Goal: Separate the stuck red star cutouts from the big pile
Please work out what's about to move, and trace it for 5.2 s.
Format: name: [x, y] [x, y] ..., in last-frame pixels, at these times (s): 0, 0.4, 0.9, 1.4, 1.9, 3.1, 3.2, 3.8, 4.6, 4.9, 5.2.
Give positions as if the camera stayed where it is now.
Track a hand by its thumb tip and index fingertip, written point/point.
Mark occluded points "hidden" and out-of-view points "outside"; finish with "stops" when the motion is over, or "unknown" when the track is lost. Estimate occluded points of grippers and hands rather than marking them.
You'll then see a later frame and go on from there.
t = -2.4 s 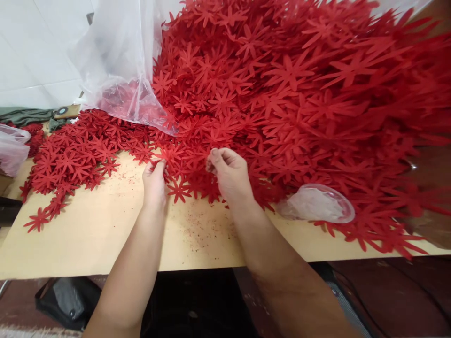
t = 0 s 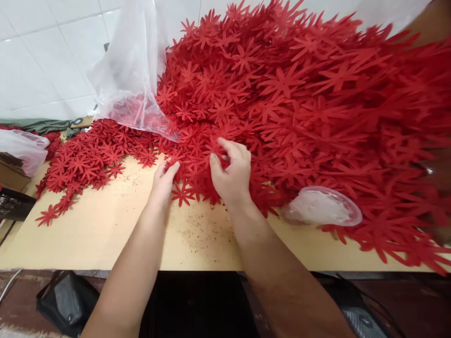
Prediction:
left hand: [181, 162]/[178, 160] [192, 167]/[186, 171] [189, 165]/[184, 169] [172, 154]/[178, 171] [179, 168]/[176, 172] [175, 166]/[174, 174] [174, 164]/[173, 174] [178, 169]/[177, 170] [179, 166]/[176, 169] [179, 167]/[175, 170] [178, 170]/[177, 172]
right hand: [210, 156]/[214, 143] [181, 171]/[184, 161] [206, 152]/[212, 148] [171, 167]/[174, 166] [203, 153]/[203, 153] [195, 159]/[197, 161] [192, 162]/[192, 159] [179, 173]/[181, 161] [185, 162]/[193, 171] [195, 156]/[205, 168] [195, 159]/[202, 147]

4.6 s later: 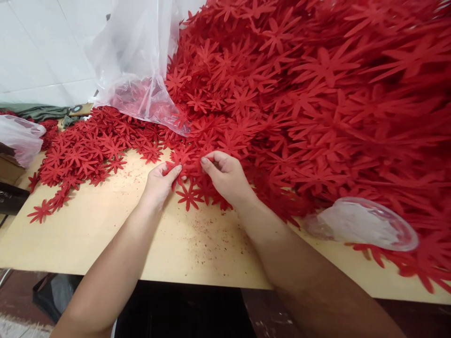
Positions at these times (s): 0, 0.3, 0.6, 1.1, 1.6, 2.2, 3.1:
left hand: [186, 164]/[182, 167] [186, 164]/[181, 167] [184, 168]/[183, 169] [184, 170]/[185, 172] [190, 168]/[185, 173] [189, 168]/[188, 165] [184, 158]/[184, 154]
right hand: [194, 159]/[202, 170] [205, 153]/[216, 167] [205, 156]/[214, 141] [212, 151]/[212, 152] [188, 166]/[191, 170] [208, 147]/[224, 168] [219, 143]/[229, 148]

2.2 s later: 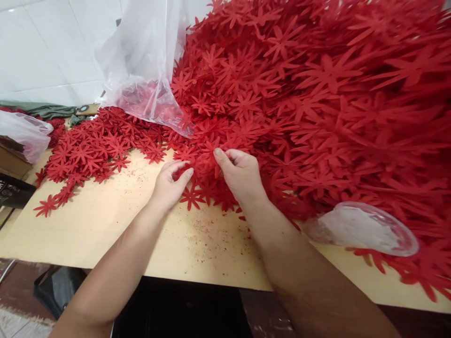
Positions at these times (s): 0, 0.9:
left hand: [192, 169]/[191, 165] [187, 158]/[188, 155]
right hand: [211, 148]/[227, 169] [223, 145]/[233, 150]

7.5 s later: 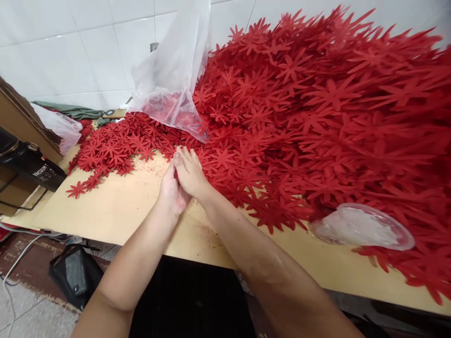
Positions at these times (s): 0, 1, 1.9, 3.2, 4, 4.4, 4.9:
stack of red star cutouts: [177, 176] [181, 166] [187, 167] [203, 163] [199, 174] [205, 163] [204, 166]
left hand: [172, 157]/[187, 148] [180, 160]/[184, 157] [184, 157]/[189, 158] [201, 161]/[196, 165] [200, 161]/[196, 175] [212, 167]/[203, 169] [204, 174]/[198, 170]
right hand: [170, 151]/[176, 147] [318, 213]/[340, 227] [198, 182]/[202, 160] [387, 209]/[388, 219] [203, 180]/[198, 182] [205, 167]/[214, 165] [224, 164]/[236, 158]

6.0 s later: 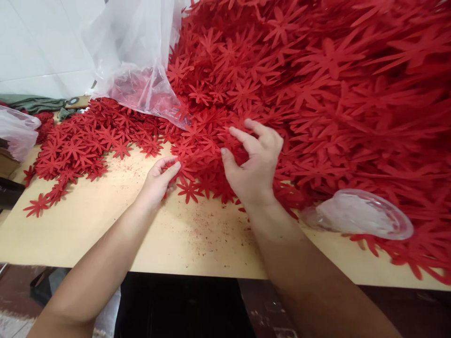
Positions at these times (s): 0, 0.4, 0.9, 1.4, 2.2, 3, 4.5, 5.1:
stack of red star cutouts: [185, 165] [186, 164] [172, 176] [172, 165] [189, 181] [182, 173] [191, 172] [190, 170]
left hand: [183, 163]/[179, 160] [186, 166]/[181, 161] [166, 163]/[170, 164] [166, 163]/[164, 159] [201, 175]/[195, 168] [182, 161]/[182, 161] [193, 172]/[187, 163] [189, 172]/[186, 169]
right hand: [223, 150]/[226, 131] [188, 174]/[186, 145] [162, 195]/[164, 181] [187, 171]/[187, 172] [188, 165]/[202, 180] [215, 158]/[217, 140] [193, 166]/[195, 166] [190, 167]/[194, 166]

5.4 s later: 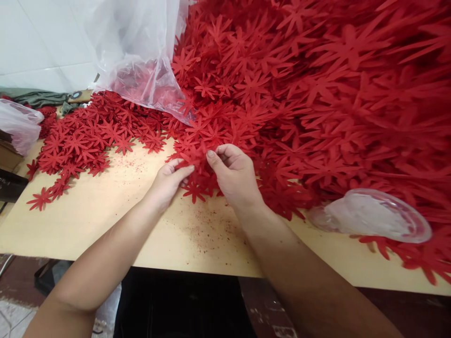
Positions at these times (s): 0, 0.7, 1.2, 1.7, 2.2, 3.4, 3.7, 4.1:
stack of red star cutouts: [193, 164] [187, 164] [185, 161] [184, 162] [185, 156] [186, 157] stops
left hand: [197, 167]/[193, 165] [181, 171]/[184, 159] [191, 165]/[187, 164] [181, 151]/[182, 166] [187, 161]/[181, 164] [185, 160]/[178, 162] [187, 161]/[183, 161] [193, 160]/[187, 165]
right hand: [204, 151]/[212, 159] [202, 149]/[213, 162] [198, 159]/[201, 162] [213, 148]/[220, 156] [220, 145]/[226, 149] [221, 143]/[226, 158] [215, 150]/[215, 148] [192, 168]/[195, 151]

